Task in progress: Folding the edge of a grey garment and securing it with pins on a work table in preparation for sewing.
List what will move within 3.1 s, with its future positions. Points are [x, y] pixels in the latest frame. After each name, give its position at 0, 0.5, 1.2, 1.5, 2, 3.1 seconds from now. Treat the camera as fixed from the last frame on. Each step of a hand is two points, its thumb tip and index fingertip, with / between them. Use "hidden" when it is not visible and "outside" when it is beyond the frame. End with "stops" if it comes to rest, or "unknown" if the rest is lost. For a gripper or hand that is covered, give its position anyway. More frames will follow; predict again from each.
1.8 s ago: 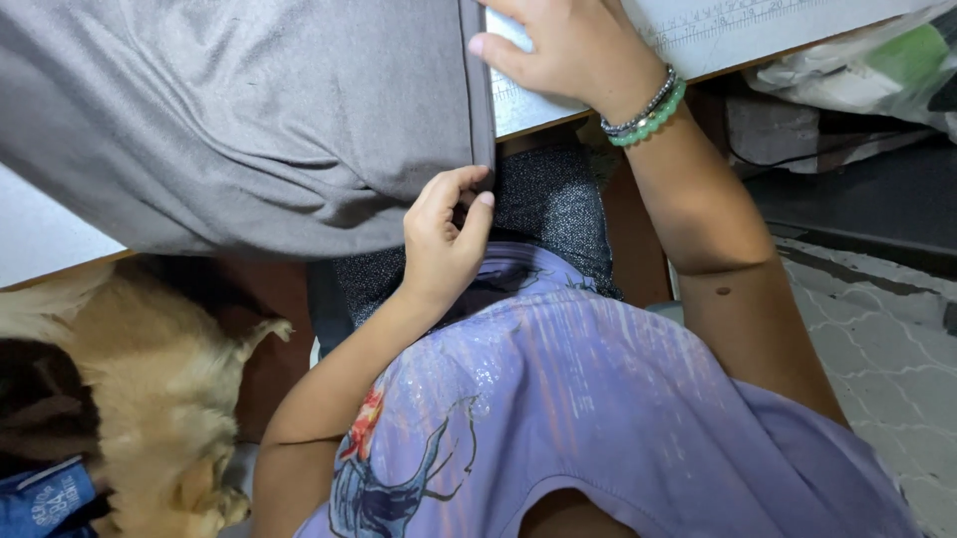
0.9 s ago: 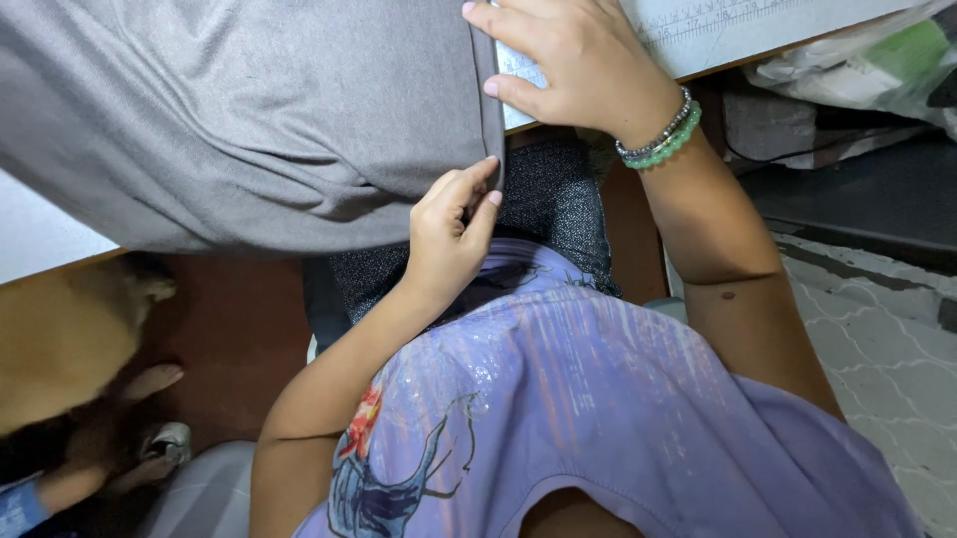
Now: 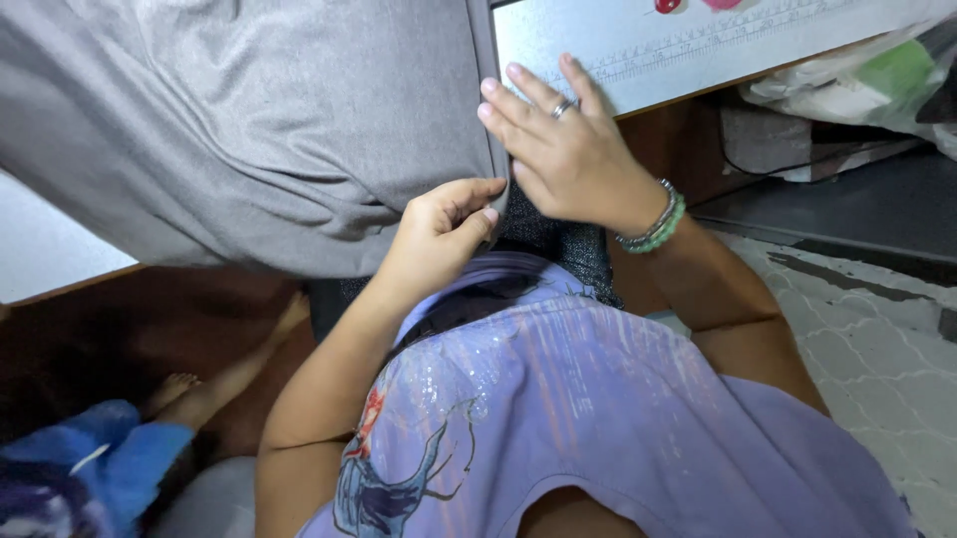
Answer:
grey garment: [277, 127] [246, 102] [246, 93] [249, 96] [249, 98] [241, 77]
left hand: [495, 215]/[507, 189] [476, 64]/outside [478, 110]/[496, 38] [487, 117]/[495, 42] [488, 116]/[494, 42] [479, 39]/outside
right hand: [514, 149]/[482, 113] [508, 142]/[482, 120] [505, 146]/[488, 145] [516, 146]/[499, 143] [513, 162]/[496, 139] [507, 101]/[496, 71]

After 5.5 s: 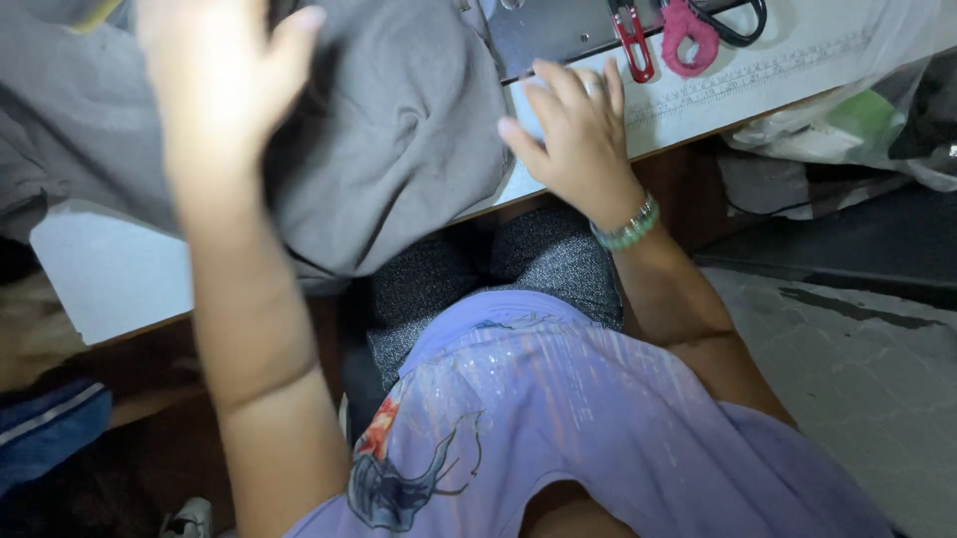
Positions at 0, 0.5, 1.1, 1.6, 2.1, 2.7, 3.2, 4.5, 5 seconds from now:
grey garment: [299, 134] [249, 148] [275, 160] [236, 158] [232, 126] [298, 195] [321, 181] [309, 161] [298, 164]
right hand: [502, 129]/[518, 91] [513, 159]/[509, 129] [495, 298]/[477, 303] [454, 261]/[439, 244] [408, 303]/[410, 282] [492, 255]/[486, 247] [516, 253]/[512, 246] [495, 269]/[506, 250] [504, 278]/[499, 275]

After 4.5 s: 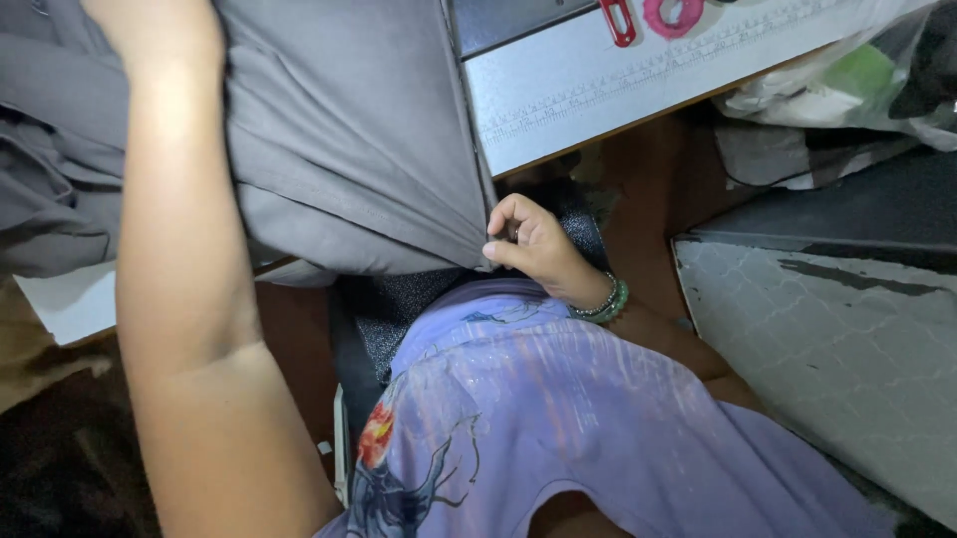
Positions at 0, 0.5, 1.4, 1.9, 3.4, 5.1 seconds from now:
grey garment: [277, 142] [265, 146] [277, 155] [276, 154] [261, 155] [259, 154]
right hand: [480, 249]/[490, 229] [490, 258]/[484, 255] [502, 219]/[505, 208] [508, 219]/[497, 194] [467, 88]/[443, 38] unknown

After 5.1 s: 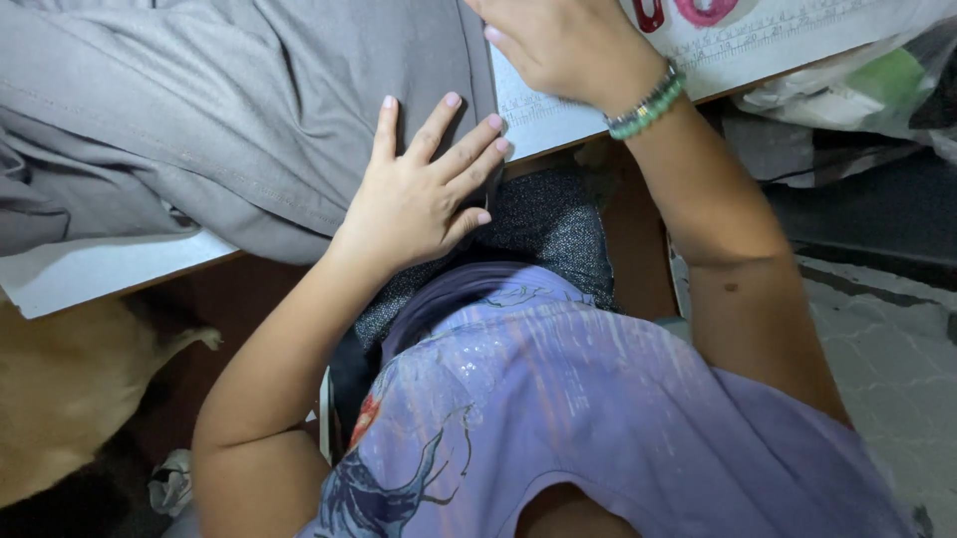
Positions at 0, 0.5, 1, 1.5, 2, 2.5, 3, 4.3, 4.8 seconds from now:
grey garment: [247, 120] [247, 122] [240, 119] [244, 115] [240, 109] [236, 103] [230, 91] [224, 83] [201, 70]
left hand: [491, 218]/[507, 143] [488, 205]/[488, 158] [483, 179]/[477, 111] [484, 169]/[473, 101] [482, 136]/[471, 65] [478, 91]/[464, 18] [463, 37]/outside [61, 183]/outside unknown

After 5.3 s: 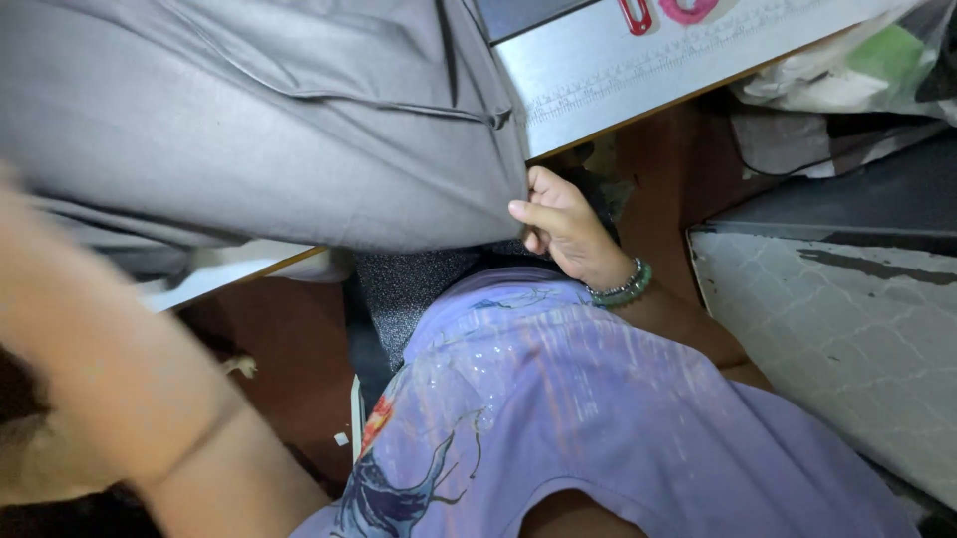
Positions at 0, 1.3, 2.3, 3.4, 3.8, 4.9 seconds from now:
grey garment: [262, 127] [273, 140] [269, 154] stops
right hand: [512, 205]/[515, 196] [518, 104]/[518, 113] [509, 109]/[508, 99] [507, 125]/[501, 104] [484, 167]/[482, 162] [508, 121]/[482, 113]

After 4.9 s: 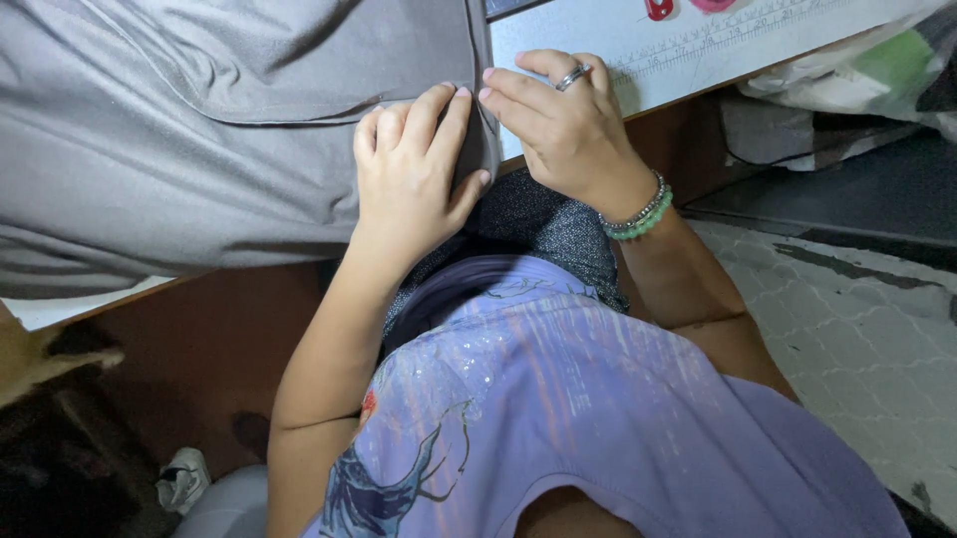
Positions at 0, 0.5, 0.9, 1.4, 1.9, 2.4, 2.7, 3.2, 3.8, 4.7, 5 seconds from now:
grey garment: [239, 134] [241, 132] [241, 131] [241, 131] [239, 135] [237, 134] [227, 129] [235, 124] [225, 125] [223, 121] [239, 125]
left hand: [484, 174]/[465, 99] [488, 169]/[468, 92] [487, 171]/[470, 98] [485, 171]/[463, 110] [490, 173]/[472, 113] [486, 191]/[488, 145] [478, 160]/[485, 156] [478, 152]/[468, 111] [477, 150]/[483, 94] [478, 165]/[479, 105] [479, 165]/[476, 109]
right hand: [513, 108]/[484, 96] [516, 120]/[485, 99] [519, 126]/[499, 117] [502, 116]/[480, 98] [503, 119]/[478, 98] [502, 124]/[479, 101] [499, 109]/[483, 106] [516, 129]/[489, 116] [516, 146]/[486, 127] unknown

